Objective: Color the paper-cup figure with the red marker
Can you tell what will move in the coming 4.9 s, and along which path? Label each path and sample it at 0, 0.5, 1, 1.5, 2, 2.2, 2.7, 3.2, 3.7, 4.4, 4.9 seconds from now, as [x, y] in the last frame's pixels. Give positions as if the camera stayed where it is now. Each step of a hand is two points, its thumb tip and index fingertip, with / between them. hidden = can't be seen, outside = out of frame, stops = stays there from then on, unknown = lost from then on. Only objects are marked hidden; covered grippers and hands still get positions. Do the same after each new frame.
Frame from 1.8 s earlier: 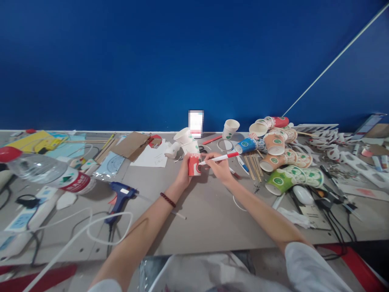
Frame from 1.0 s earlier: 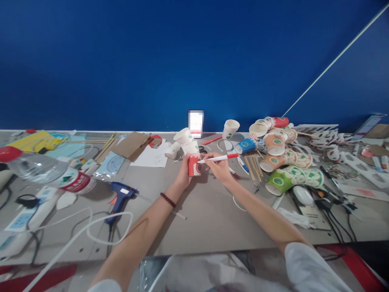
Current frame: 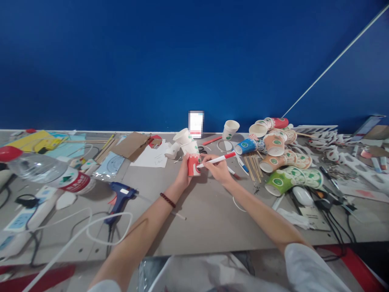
left hand: [188, 151]/[198, 155] [188, 151]/[199, 155] [188, 151]/[198, 155] [188, 151]/[199, 155] [188, 151]/[198, 155] [188, 151]/[198, 156] [188, 151]/[198, 155] [188, 151]/[198, 155] [188, 152]/[198, 155] [180, 150]/[191, 153] [181, 149]/[193, 154]

